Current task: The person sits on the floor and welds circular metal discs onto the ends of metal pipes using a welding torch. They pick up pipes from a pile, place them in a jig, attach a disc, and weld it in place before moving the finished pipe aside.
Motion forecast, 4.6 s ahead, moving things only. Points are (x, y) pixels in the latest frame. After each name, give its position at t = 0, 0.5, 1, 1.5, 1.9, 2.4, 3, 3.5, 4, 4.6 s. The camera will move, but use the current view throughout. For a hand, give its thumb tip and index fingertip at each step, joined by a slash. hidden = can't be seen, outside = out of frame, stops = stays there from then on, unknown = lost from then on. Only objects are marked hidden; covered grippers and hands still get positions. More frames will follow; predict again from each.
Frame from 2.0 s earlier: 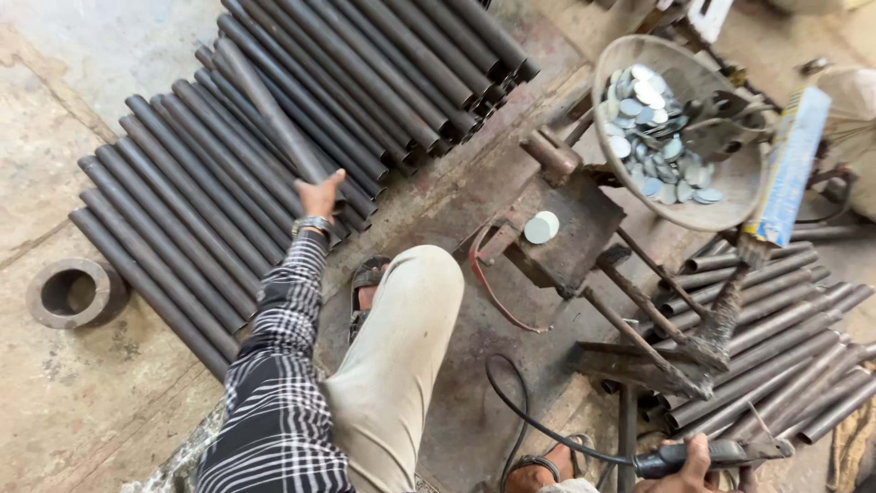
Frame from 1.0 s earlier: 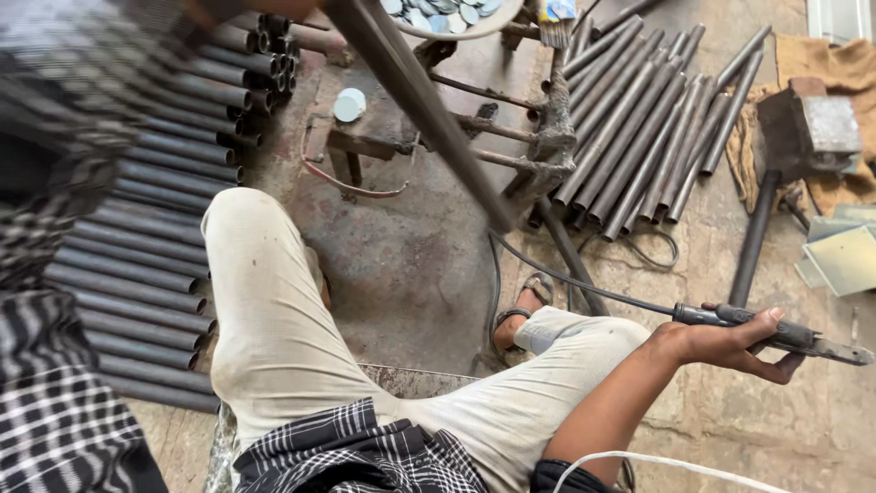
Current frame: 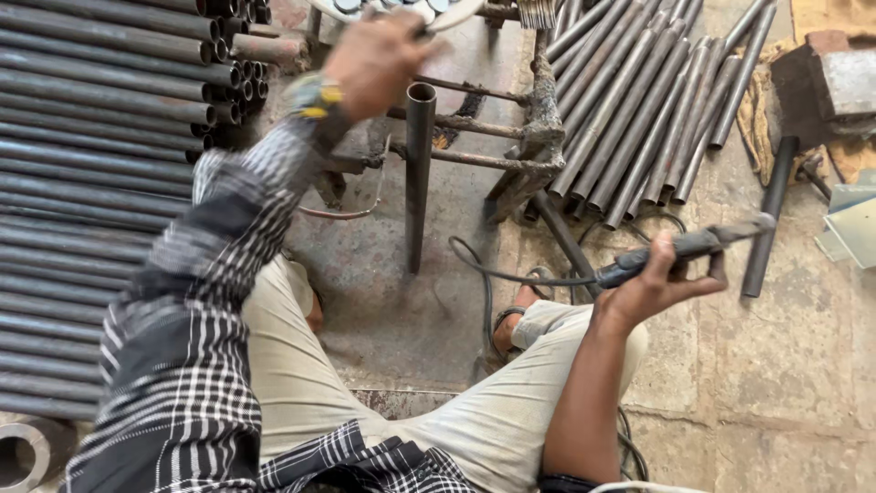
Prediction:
welding electrode holder: (680, 249) (504, 162) (492, 166) (469, 151) (468, 152) (465, 154) (460, 160) stops
small silver metal disc: (301, 116) (306, 112) (309, 75) (414, 85) (412, 93) (411, 96) (418, 97) stops
left hand: (399, 68)/(430, 43) (320, 121)/(284, 103) (335, 96)/(317, 56) (422, 101)/(412, 82) (418, 107)/(414, 83) (418, 112)/(408, 94) (416, 108)/(406, 97) (406, 106)/(407, 93) (388, 107)/(407, 93) (393, 107)/(409, 84)
right hand: (659, 235)/(719, 246) (478, 162)/(533, 136) (460, 172)/(516, 140) (438, 170)/(489, 137) (433, 170)/(486, 138) (432, 171)/(484, 138) (423, 178)/(472, 144) (422, 179)/(472, 144) (415, 176)/(471, 149) (412, 177)/(465, 152)

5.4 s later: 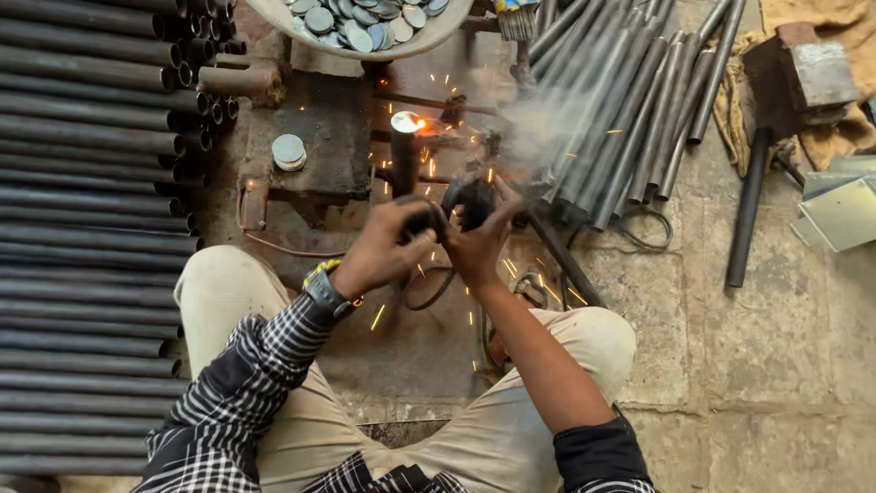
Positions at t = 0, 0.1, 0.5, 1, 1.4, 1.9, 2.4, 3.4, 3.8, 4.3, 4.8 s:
welding electrode holder: (474, 192) (480, 191) (490, 187) (478, 187) (458, 192) (447, 187) (441, 189) (441, 191) (440, 192) (494, 181) (531, 177)
dark steel pipe: (404, 189) (404, 189) (399, 195) (392, 198) (395, 208) (399, 208) (397, 217) (397, 226) (397, 226) (397, 205) (390, 202)
small silver metal disc: (405, 122) (405, 122) (399, 120) (380, 126) (406, 120) (412, 118) (412, 122) hidden hidden (404, 119) (393, 115)
left hand: (433, 234)/(436, 220) (425, 224)/(420, 221) (416, 225)/(383, 217) (419, 220)/(383, 193) (413, 228)/(380, 200) (421, 314)/(408, 293) (424, 357)/(419, 334) (424, 354)/(417, 333) (425, 352)/(420, 332) (414, 322)/(404, 299) (409, 269)/(381, 247)
right hand: (440, 209)/(508, 188) (442, 206)/(505, 182) (454, 200)/(511, 175) (444, 201)/(497, 173) (420, 206)/(472, 176) (401, 213)/(457, 179) (397, 215)/(451, 178) (402, 213)/(449, 179) (405, 213)/(452, 182) (453, 194)/(512, 173) (491, 188)/(548, 173)

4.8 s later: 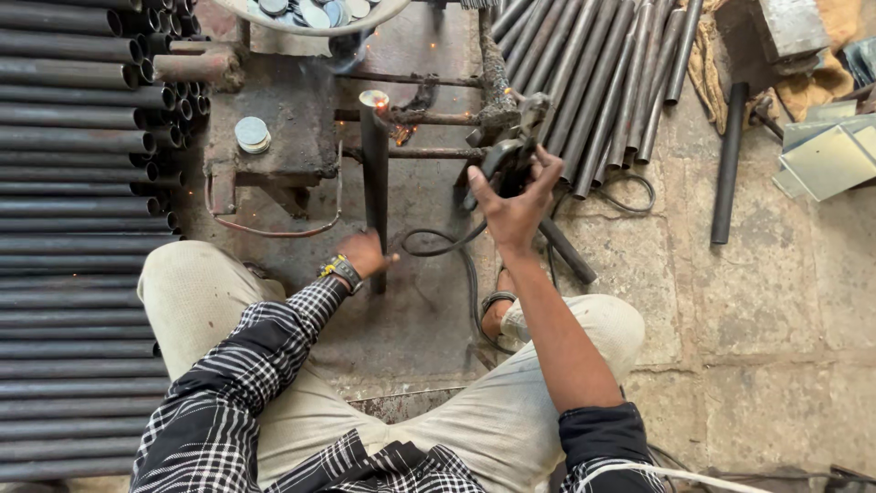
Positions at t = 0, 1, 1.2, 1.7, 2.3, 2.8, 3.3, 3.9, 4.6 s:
welding electrode holder: (515, 156) outside outside outside (801, 296) (569, 214) (610, 204) (618, 198) (707, 266)
dark steel pipe: (375, 189) (459, 256) (535, 243) (639, 141) hidden hidden hidden hidden hidden
dark steel pipe: hidden hidden hidden hidden hidden hidden (47, 188) outside outside
small silver metal disc: (374, 99) (512, 215) (617, 184) hidden hidden hidden hidden hidden hidden
left hand: (398, 257)/(369, 236) (463, 277)/(451, 251) (531, 268)/(523, 238) (675, 159)/(658, 93) (146, 214)/(118, 210) (173, 303)/(163, 315) (112, 143)/(141, 169) (22, 156)/(47, 152) outside
right hand: (474, 169)/(533, 151) outside outside outside (852, 301)/(874, 311) (558, 206)/(589, 194) (604, 181)/(609, 177) (610, 194)/(604, 191) (672, 250)/(732, 254)

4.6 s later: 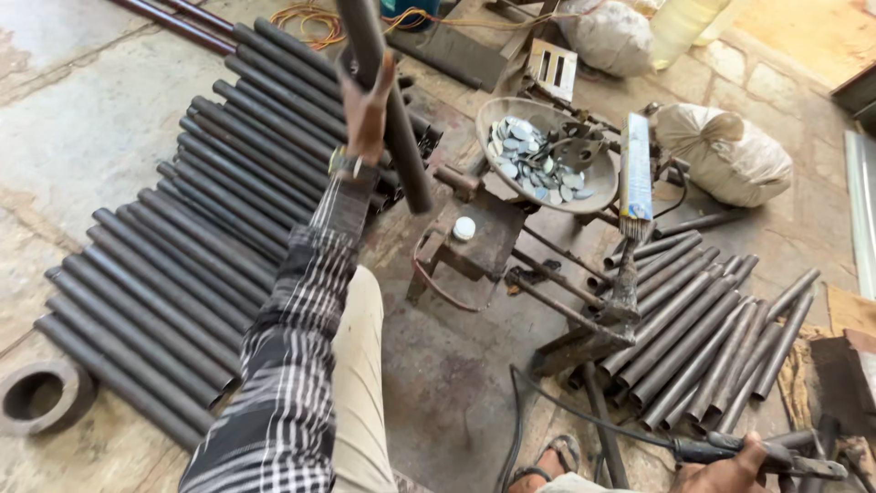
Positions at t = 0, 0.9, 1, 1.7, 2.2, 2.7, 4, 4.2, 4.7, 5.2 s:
welding electrode holder: (757, 457) (712, 406) (720, 414) (687, 373) (612, 292) (604, 286) (606, 271) (605, 271) (603, 270) (600, 266)
dark steel pipe: (385, 96) (519, 256) (517, 264) (507, 265) (522, 265) stops
small silver metal disc: (465, 226) (465, 226) (465, 226) (465, 226) (465, 226) (472, 186) (567, 214) stops
left hand: (396, 64)/(381, 51) (512, 292)/(502, 254) (509, 296)/(501, 262) (498, 312)/(484, 281) (500, 202)/(500, 189) (480, 191)/(481, 164) (575, 223)/(581, 182) (576, 223)/(578, 186) (573, 221)/(568, 207) (576, 219)/(574, 206)
right hand: (730, 424)/(784, 462) (710, 395)/(760, 445) (714, 397)/(768, 455) (677, 358)/(715, 380) (588, 286)/(634, 289) (577, 279)/(625, 281) (576, 270)/(620, 270) (574, 270)/(617, 271) (573, 265)/(618, 268) (569, 263)/(612, 265)

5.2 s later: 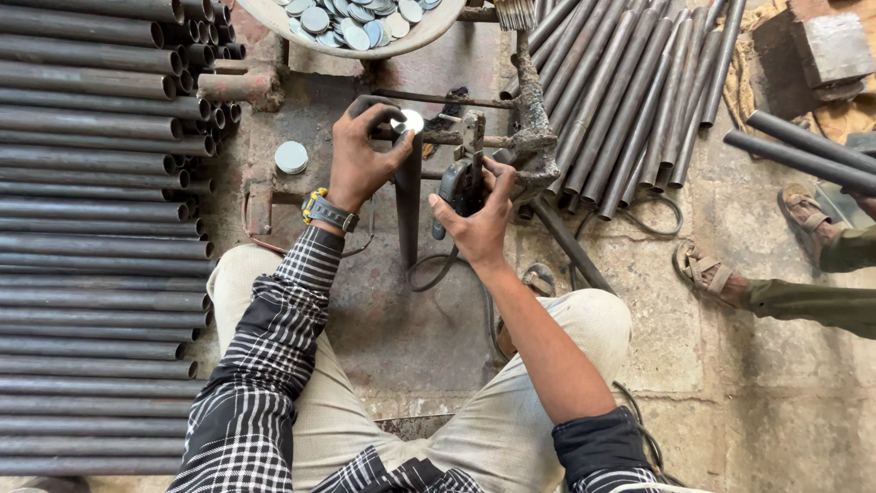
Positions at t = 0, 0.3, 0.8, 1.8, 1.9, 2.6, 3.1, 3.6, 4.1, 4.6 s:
welding electrode holder: (465, 175) (463, 181) (460, 183) (456, 180) (457, 179) (458, 179) (492, 178) (484, 181) (475, 184) (449, 171)
left hand: (413, 133)/(401, 119) (414, 137)/(397, 128) (401, 137)/(404, 127) (336, 113)/(326, 81) (336, 111)/(325, 79) (326, 120)/(317, 100) (410, 231)/(408, 228) (419, 212)/(393, 192) (425, 212)/(398, 195) (390, 213)/(372, 207)
right hand: (432, 194)/(478, 165) (428, 200)/(475, 170) (421, 207)/(466, 175) (410, 203)/(459, 174) (413, 203)/(459, 173) (415, 204)/(463, 166) (451, 187)/(507, 164) (450, 194)/(499, 167) (436, 201)/(485, 174) (410, 193)/(454, 164)

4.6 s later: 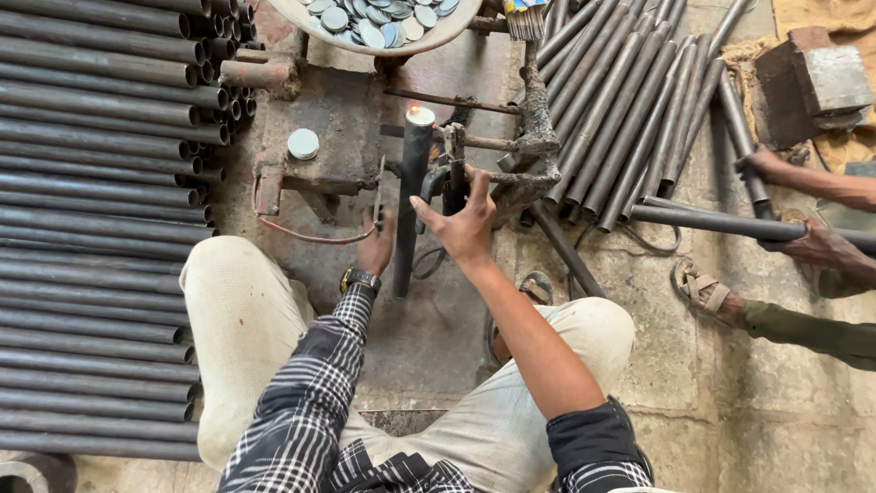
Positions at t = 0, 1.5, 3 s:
welding electrode holder: (453, 178) (504, 177) outside
left hand: (392, 216)/(374, 208) (367, 227)/(364, 227) (583, 229)/(606, 176)
right hand: (412, 197)/(458, 171) (466, 185)/(520, 169) outside

